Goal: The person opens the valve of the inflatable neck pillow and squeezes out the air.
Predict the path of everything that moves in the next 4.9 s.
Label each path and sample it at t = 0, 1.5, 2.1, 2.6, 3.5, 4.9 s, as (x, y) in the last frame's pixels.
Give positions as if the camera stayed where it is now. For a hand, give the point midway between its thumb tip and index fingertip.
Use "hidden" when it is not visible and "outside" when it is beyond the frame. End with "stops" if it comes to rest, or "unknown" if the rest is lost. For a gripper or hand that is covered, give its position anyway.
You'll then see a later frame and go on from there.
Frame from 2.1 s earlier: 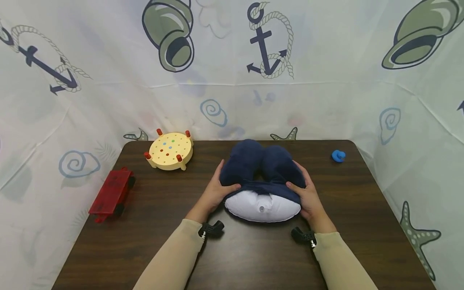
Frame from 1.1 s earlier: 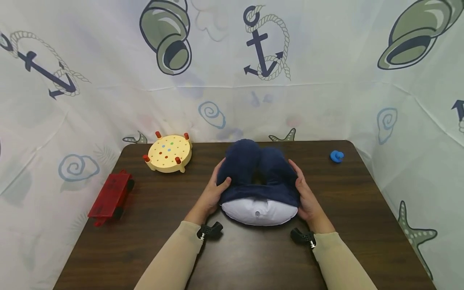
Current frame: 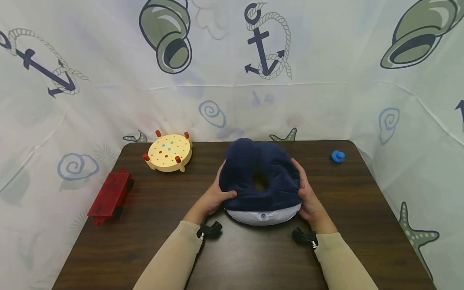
left hand: (226, 174) (228, 174) (234, 187) (230, 175) stops
right hand: (291, 172) (274, 183) (281, 174) (278, 185) (279, 183) (281, 176)

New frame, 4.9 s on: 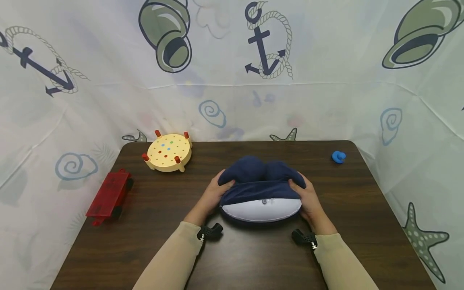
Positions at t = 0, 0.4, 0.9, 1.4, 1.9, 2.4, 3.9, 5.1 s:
left hand: (230, 176) (230, 179) (230, 179) (231, 185) (231, 186) (228, 175) (228, 180) (227, 185)

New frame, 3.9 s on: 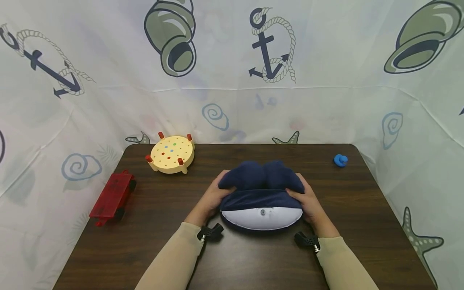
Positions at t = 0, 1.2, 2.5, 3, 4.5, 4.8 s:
navy and white inflatable neck pillow: (262, 196) (263, 197) (263, 205) (262, 207) stops

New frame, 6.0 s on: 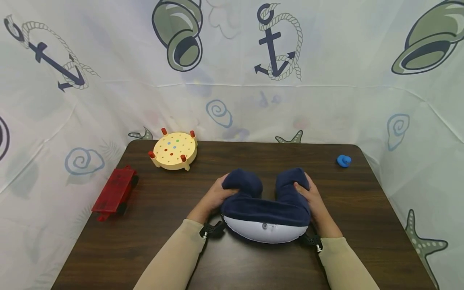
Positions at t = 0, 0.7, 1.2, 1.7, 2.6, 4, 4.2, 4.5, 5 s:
navy and white inflatable neck pillow: (265, 207) (264, 190) (267, 184) (267, 184) (266, 194) (267, 207) stops
left hand: (234, 182) (230, 172) (234, 175) (236, 178) (234, 189) (239, 190) stops

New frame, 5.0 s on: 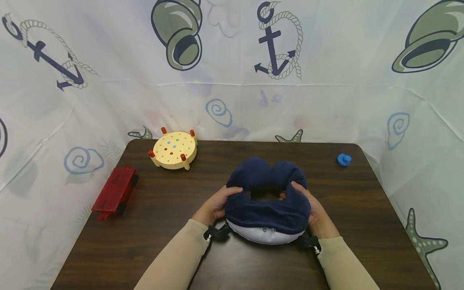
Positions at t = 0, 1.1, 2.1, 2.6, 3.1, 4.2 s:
left hand: (239, 190) (246, 191) (250, 191) (248, 192) (244, 192) (244, 197)

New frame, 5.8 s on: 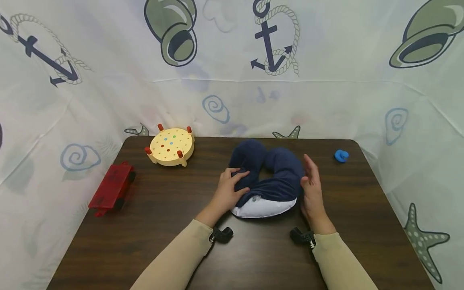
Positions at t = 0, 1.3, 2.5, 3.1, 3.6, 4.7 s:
navy and white inflatable neck pillow: (266, 182) (260, 183) (258, 185) stops
left hand: (243, 179) (240, 177) (235, 175) (237, 168) (229, 177) (226, 172)

